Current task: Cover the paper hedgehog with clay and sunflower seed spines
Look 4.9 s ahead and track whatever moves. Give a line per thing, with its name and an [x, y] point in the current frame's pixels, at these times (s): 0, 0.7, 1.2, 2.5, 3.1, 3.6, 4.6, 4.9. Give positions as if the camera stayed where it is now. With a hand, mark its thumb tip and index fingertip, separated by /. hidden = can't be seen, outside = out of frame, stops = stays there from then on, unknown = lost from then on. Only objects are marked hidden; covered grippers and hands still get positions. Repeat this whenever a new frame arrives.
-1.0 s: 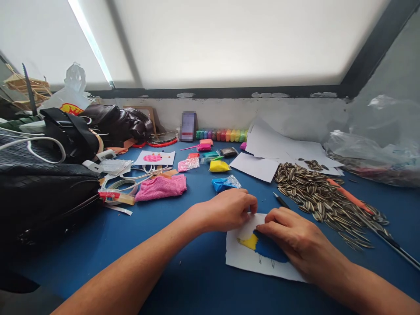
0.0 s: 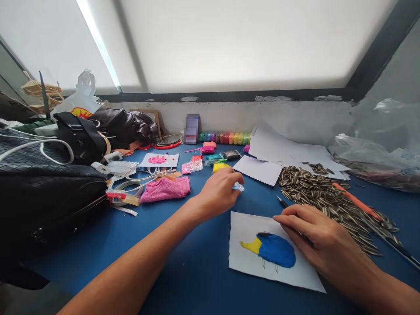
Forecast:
bag of black clay: hidden hidden hidden hidden [257, 174] [252, 181] [260, 198] [264, 195]
bag of blue clay: [236, 186] [221, 183] stops
bag of yellow clay: [221, 166] [225, 168] [231, 171] [233, 172] [230, 170] [224, 172] stops
left hand: [238, 192]/[242, 188] [227, 175]/[225, 165] [239, 185]/[238, 181] [235, 178]/[236, 171] [235, 184]/[238, 177] [267, 181]/[261, 184] [269, 196]/[267, 203] [271, 200]/[271, 203]
right hand: [285, 225]/[272, 222] [288, 220]/[275, 219] [280, 208]/[271, 202] [259, 181]/[255, 174] [268, 172]/[260, 173] [276, 202]/[266, 197] [277, 205]/[273, 212] [277, 198]/[282, 211]

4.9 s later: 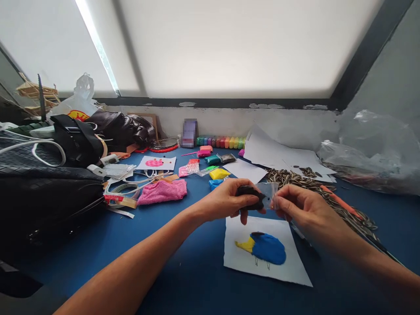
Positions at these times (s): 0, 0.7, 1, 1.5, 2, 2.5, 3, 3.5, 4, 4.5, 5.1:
bag of black clay: [256, 196] [258, 200] [259, 201] [257, 203] [260, 205] [259, 206] [257, 199] [234, 187] [236, 186] [238, 195] [238, 189]
left hand: [262, 200]/[262, 203] [261, 206]/[260, 203] [265, 199]/[262, 207] [269, 203]/[264, 210] [280, 201]/[268, 214] [276, 207]/[272, 212] [264, 199]/[260, 209] [235, 190]/[235, 191] [236, 189]/[238, 186] [232, 186]/[230, 176] [242, 189]/[246, 190]
right hand: [268, 198]/[273, 210] [269, 201]/[270, 205] [268, 204]/[260, 197] [268, 210]/[261, 207] [271, 210]/[267, 212] [270, 210]/[266, 214] [274, 206]/[272, 209] [274, 196]/[267, 191] [271, 199]/[267, 197] [278, 201]/[279, 207] [271, 197]/[269, 198]

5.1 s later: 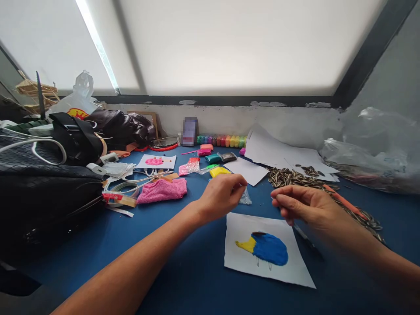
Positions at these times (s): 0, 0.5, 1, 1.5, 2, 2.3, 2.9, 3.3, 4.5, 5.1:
paper with clay hedgehog: [264, 249] [264, 249] [264, 249] [264, 249] [264, 249] [264, 249] [255, 252] [255, 252] [260, 250] [265, 250]
small black clay piece: [274, 197] [261, 211] [250, 233] [257, 233] [255, 237] [251, 238] [247, 239] [248, 243] [252, 229] [252, 229]
left hand: [243, 188]/[247, 189] [242, 212]/[247, 210] [241, 212]/[246, 209] [241, 211]/[245, 209] [241, 211]/[246, 209] [242, 211]/[246, 209] [242, 211]/[246, 208] [243, 211]/[246, 208] [243, 212]/[246, 209] [236, 211]/[238, 212]
right hand: [273, 196]/[271, 198] [263, 215]/[259, 217] [253, 227]/[263, 240] [260, 230]/[263, 239] [261, 237]/[260, 244] [260, 239]/[256, 246] [258, 237]/[252, 244] [264, 241]/[247, 241] [278, 236]/[259, 239] [278, 217]/[280, 224]

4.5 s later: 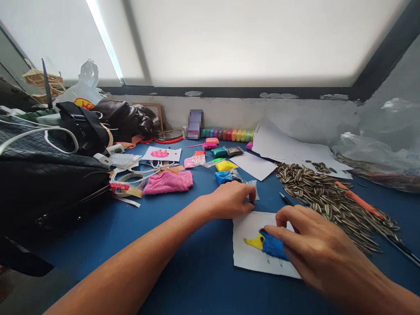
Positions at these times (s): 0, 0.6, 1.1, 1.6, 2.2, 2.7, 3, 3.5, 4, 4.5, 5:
paper with clay hedgehog: [269, 246] [274, 246] [279, 238] [274, 234] [270, 226] [272, 231] stops
bag of black clay: [246, 183] [246, 183] [252, 187] [248, 171] [262, 181] [262, 188] [270, 198] [274, 198] [274, 197] [275, 200] [274, 197]
left hand: [250, 207]/[254, 204] [244, 206]/[246, 207] [243, 188]/[248, 185] [245, 180]/[244, 180] [265, 194]/[266, 191] [271, 200]/[266, 200] [277, 216]/[275, 216] [275, 210]/[275, 203] [273, 205]/[278, 195] [269, 202]/[280, 195] [277, 211]/[277, 196]
right hand: [290, 232]/[268, 235] [288, 213]/[289, 220] [293, 207]/[293, 213] [293, 205]/[292, 214] [292, 203]/[285, 209] [292, 200]/[280, 196] [290, 199]/[281, 206] [291, 202]/[298, 210] [292, 204]/[277, 203] [285, 205]/[271, 193] [283, 207]/[271, 198]

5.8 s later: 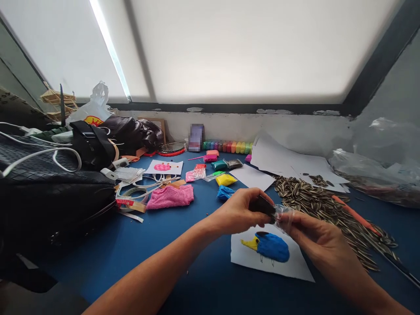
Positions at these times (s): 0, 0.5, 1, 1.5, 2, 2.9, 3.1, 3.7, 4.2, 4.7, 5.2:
left hand: [272, 223]/[274, 208] [272, 226]/[272, 212] [293, 228]/[276, 214] [272, 226]/[276, 209] [276, 225]/[273, 209] [293, 228]/[272, 215] [293, 226]/[277, 225] [292, 222]/[279, 235] [285, 220]/[275, 229] [275, 221]/[275, 213] [274, 213]/[271, 212]
right hand: [278, 224]/[271, 217] [277, 227]/[271, 219] [280, 227]/[274, 222] [281, 223]/[277, 220] [279, 226]/[276, 222] [280, 229]/[274, 226] [282, 230]/[274, 226] [283, 227]/[278, 227] [283, 228]/[276, 224] [281, 229]/[276, 228] [281, 223]/[275, 218]

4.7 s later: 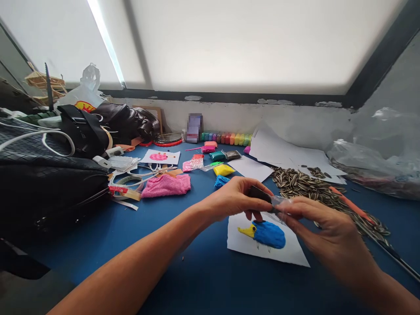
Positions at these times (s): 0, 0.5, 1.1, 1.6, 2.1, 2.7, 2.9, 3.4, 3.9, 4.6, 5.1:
bag of black clay: [266, 198] [265, 195] [281, 191] [259, 184] [254, 192] [254, 192] [249, 182] [243, 180] stops
bag of light green clay: [214, 164] [214, 164] [216, 163] [237, 153] [253, 163] [268, 180] [274, 187] [270, 187] [263, 183] [263, 179] [262, 183]
bag of blue clay: [222, 182] [222, 182] [222, 182] [222, 182] [222, 182] [222, 182] [222, 182] [230, 187] [230, 186] [227, 182] [225, 181]
left hand: [274, 208]/[274, 200] [273, 200]/[270, 199] [208, 172]/[214, 169] [228, 163]/[228, 161] [252, 175]/[245, 167] [254, 183]/[258, 180] [242, 195]/[252, 196] [231, 182]/[235, 177] [229, 189]/[230, 186] [222, 173]/[227, 168] [221, 178]/[222, 176]
right hand: [280, 216]/[275, 215] [280, 209]/[274, 205] [286, 196]/[302, 205] [269, 201]/[261, 193] [267, 200]/[259, 192] [282, 188]/[273, 196] [285, 190]/[276, 192] [279, 192]/[268, 189] [273, 191]/[262, 187] [273, 188]/[263, 188] [275, 189]/[265, 191]

